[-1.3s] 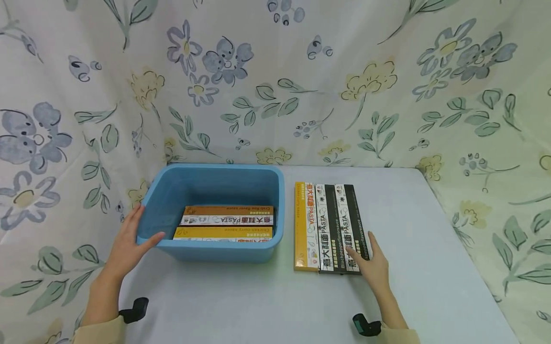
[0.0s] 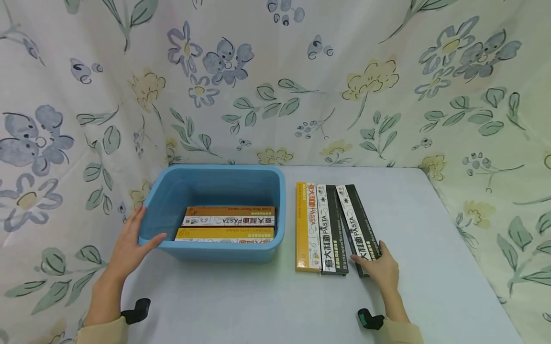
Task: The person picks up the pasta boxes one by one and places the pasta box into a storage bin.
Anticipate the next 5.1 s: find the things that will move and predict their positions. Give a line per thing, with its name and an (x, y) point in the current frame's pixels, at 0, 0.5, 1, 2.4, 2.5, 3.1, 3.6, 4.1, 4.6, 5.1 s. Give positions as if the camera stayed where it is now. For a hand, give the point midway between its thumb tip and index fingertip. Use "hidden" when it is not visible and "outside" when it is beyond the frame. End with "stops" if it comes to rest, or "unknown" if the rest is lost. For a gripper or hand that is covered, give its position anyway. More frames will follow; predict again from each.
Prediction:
black and white pasta box: (357, 227) (357, 228) (358, 228) (367, 219) (367, 218) (364, 213) (360, 210) (354, 207) (342, 207) (322, 208)
right hand: (370, 251) (367, 250) (369, 249) (380, 241) (381, 241) (380, 237) (378, 234) (374, 231) (364, 229) (347, 228)

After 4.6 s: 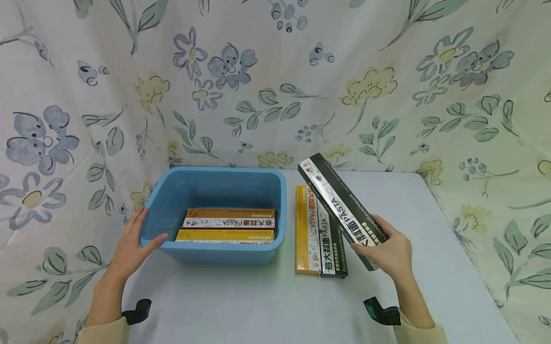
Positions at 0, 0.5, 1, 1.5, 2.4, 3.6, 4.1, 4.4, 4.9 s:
black and white pasta box: (343, 208) (323, 209) (300, 212) (280, 212) (258, 217) (227, 217) (215, 223) (213, 228) (219, 234)
right hand: (364, 231) (347, 229) (330, 230) (308, 226) (283, 219) (239, 212) (220, 217) (216, 221) (223, 234)

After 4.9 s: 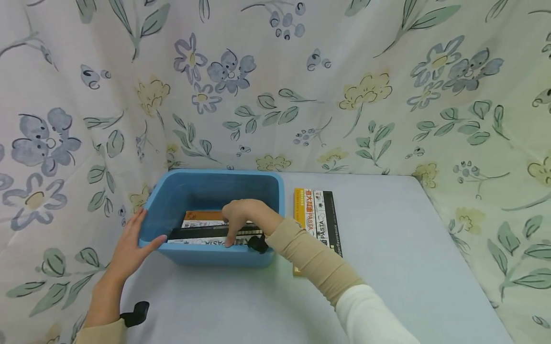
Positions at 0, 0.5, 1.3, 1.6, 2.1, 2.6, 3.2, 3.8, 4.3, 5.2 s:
right hand: (222, 235) (220, 220) (271, 199) (302, 206) (329, 226) (333, 245) (335, 251) (336, 248) (340, 248) (345, 241)

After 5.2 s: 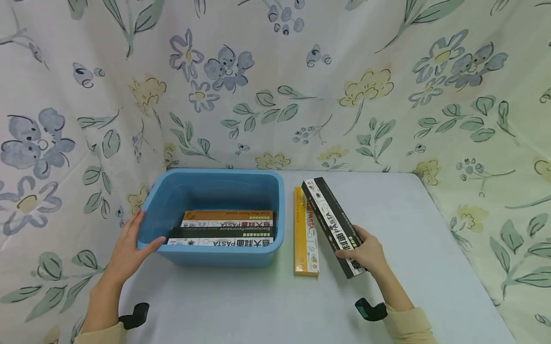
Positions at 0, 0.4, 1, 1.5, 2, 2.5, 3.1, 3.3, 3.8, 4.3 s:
black and white pasta box: (333, 225) (331, 221) (333, 209) (321, 208) (303, 205) (286, 204) (261, 200) (256, 201) (249, 203) (240, 204)
right hand: (346, 241) (344, 236) (347, 222) (338, 220) (322, 215) (304, 212) (282, 207) (278, 207) (270, 205) (259, 204)

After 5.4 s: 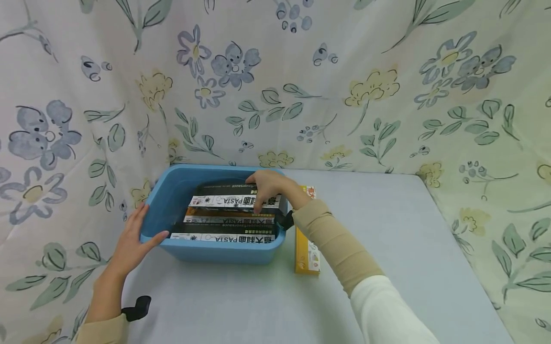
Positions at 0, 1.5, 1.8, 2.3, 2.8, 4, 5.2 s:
black and white pasta box: (238, 198) (231, 204) (228, 209) stops
yellow and white pasta box: (307, 237) (307, 237) (307, 237) (307, 237) (307, 237) (307, 237) (309, 226)
right hand: (248, 197) (241, 202) (235, 196) (264, 180) (295, 207) (306, 245) (313, 247)

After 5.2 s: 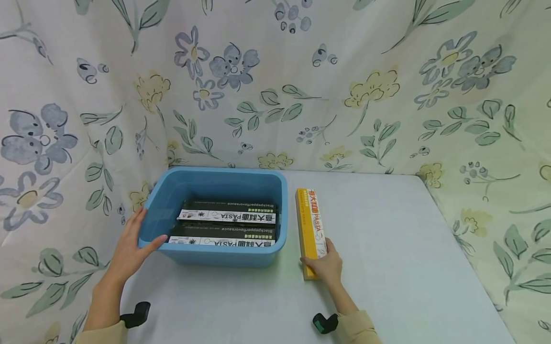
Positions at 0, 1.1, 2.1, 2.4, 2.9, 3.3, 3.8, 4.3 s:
yellow and white pasta box: (312, 232) (324, 216) (314, 208) (309, 208) (286, 213) (266, 213) (256, 213) (242, 211)
right hand: (314, 249) (328, 235) (327, 223) (324, 222) (308, 218) (299, 216) (286, 214) (271, 212)

